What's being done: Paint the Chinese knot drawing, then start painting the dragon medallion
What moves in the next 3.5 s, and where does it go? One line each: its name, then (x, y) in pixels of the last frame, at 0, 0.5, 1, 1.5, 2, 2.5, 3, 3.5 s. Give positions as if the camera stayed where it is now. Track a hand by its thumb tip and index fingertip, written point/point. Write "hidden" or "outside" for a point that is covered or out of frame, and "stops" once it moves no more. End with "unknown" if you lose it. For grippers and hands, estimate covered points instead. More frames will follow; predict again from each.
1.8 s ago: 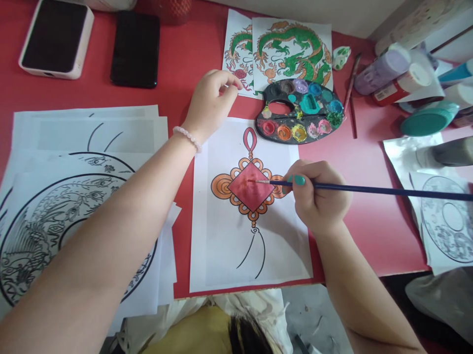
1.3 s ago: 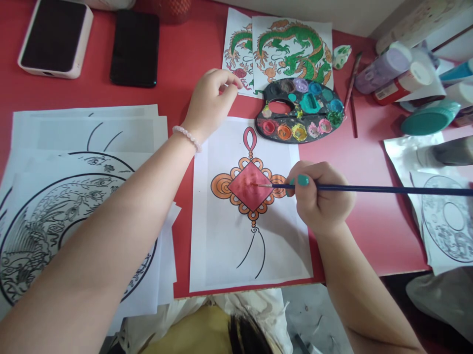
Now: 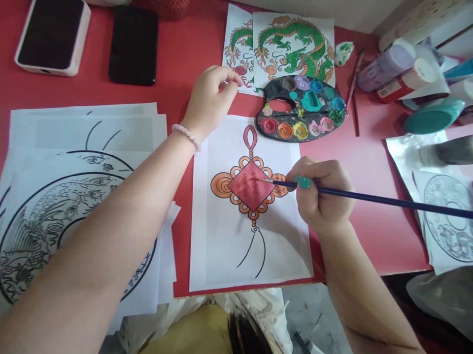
blue paintbrush: (370, 198) (371, 194) (370, 200) (369, 204) (369, 203) (388, 172) (364, 166) (384, 171)
right hand: (302, 178)/(296, 185) (308, 174)/(301, 183) (306, 179)/(299, 190) (302, 182)/(295, 191) (302, 181)/(296, 190) (325, 148)/(321, 147) (321, 146)/(314, 146) (329, 146)/(321, 143)

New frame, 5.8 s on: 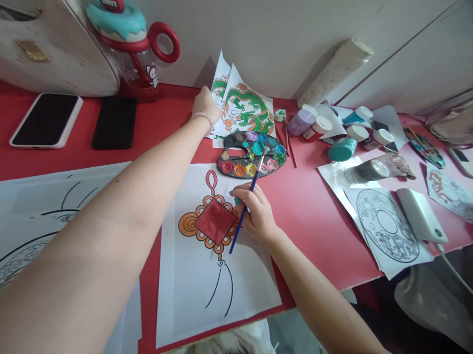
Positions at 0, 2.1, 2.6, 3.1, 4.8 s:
blue paintbrush: (248, 202) (181, 129) (163, 133) (144, 119) (244, 195)
green dragon paintings: (240, 104) (29, 124) (81, 140) (67, 143) hidden
left hand: (224, 111)/(216, 99) (41, 190)/(39, 176) unknown
right hand: (242, 200)/(229, 198) (150, 131)/(160, 92) (139, 132)/(139, 124) (133, 122)/(128, 121) (229, 185)/(223, 187)

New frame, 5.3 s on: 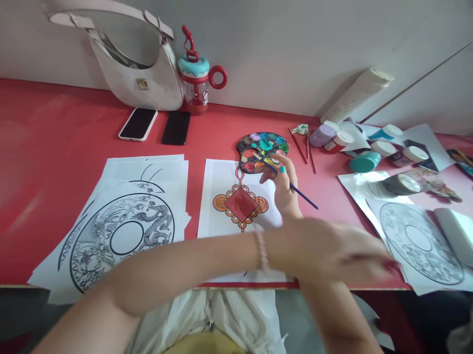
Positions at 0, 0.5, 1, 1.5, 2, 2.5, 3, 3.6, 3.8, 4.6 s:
blue paintbrush: (287, 182) (310, 197) (302, 213) (298, 214) (299, 214) (304, 217) (300, 215) (306, 212) stops
left hand: (352, 244)/(343, 247) (215, 144)/(214, 158) (217, 147)/(217, 161) stops
right hand: (279, 167)/(269, 160) (269, 187)/(273, 194) (256, 200)/(263, 209) (255, 200)/(260, 210) (255, 201)/(260, 211) (256, 201)/(263, 211) (257, 200)/(262, 209) (263, 197)/(267, 207) (262, 198)/(267, 208) (258, 199)/(264, 209)

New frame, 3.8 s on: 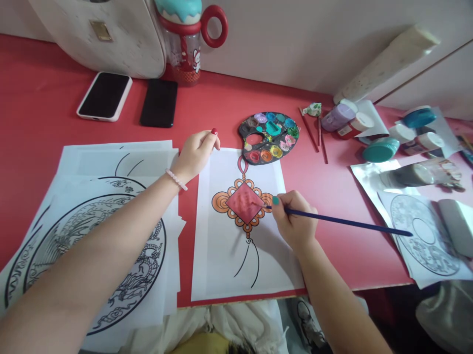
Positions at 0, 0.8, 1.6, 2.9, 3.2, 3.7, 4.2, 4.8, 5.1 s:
blue paintbrush: (333, 219) (330, 221) (335, 218) (320, 191) (312, 168) (325, 160) (327, 156) stops
left hand: (215, 130)/(216, 150) (216, 130)/(216, 150) (215, 130)/(215, 150) (216, 132)/(220, 146) (217, 131)/(223, 142) stops
right hand: (274, 199)/(280, 211) (269, 200)/(275, 212) (272, 201)/(278, 214) (285, 170)/(287, 168) (281, 161)/(287, 154) (287, 158)/(294, 154) (289, 157)/(297, 154) stops

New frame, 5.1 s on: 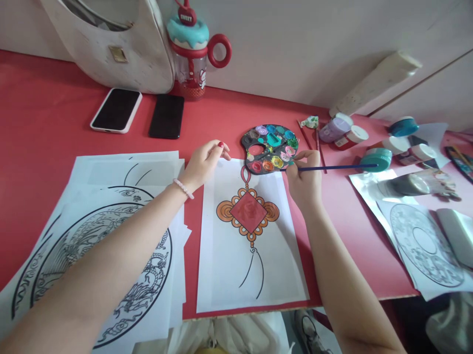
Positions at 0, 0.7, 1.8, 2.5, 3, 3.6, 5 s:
blue paintbrush: (325, 167) (346, 180) (324, 263) (326, 262) (323, 264) (326, 265) (334, 269)
right hand: (290, 165)/(297, 164) (302, 167)/(309, 166) (272, 232)/(278, 236) (273, 233)/(280, 237) (272, 229)/(278, 235) (275, 229)/(282, 233) (279, 232)/(284, 234)

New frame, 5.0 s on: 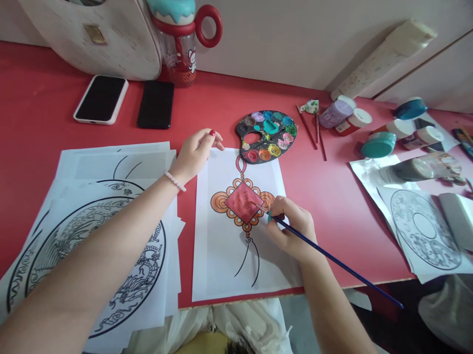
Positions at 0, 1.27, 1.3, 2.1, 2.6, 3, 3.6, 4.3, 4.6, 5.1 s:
blue paintbrush: (329, 257) (329, 255) (329, 255) (311, 236) (295, 229) (300, 224) (290, 220) (296, 223) (313, 228) (307, 228)
left hand: (214, 130)/(220, 143) (213, 132)/(220, 143) (213, 132)/(220, 143) (220, 144)/(223, 149) (189, 160)/(195, 154) (185, 149)/(192, 154) (211, 154)/(214, 155) (215, 165)/(208, 152) (215, 165)/(208, 152) (218, 162)/(205, 144)
right hand: (274, 221)/(279, 223) (273, 225)/(277, 227) (273, 225)/(277, 228) (291, 198)/(276, 194) (287, 200)/(276, 198) (297, 194)/(286, 196) (287, 197)/(279, 196) (289, 195)/(277, 194) (296, 195)/(279, 186) (288, 202)/(292, 198)

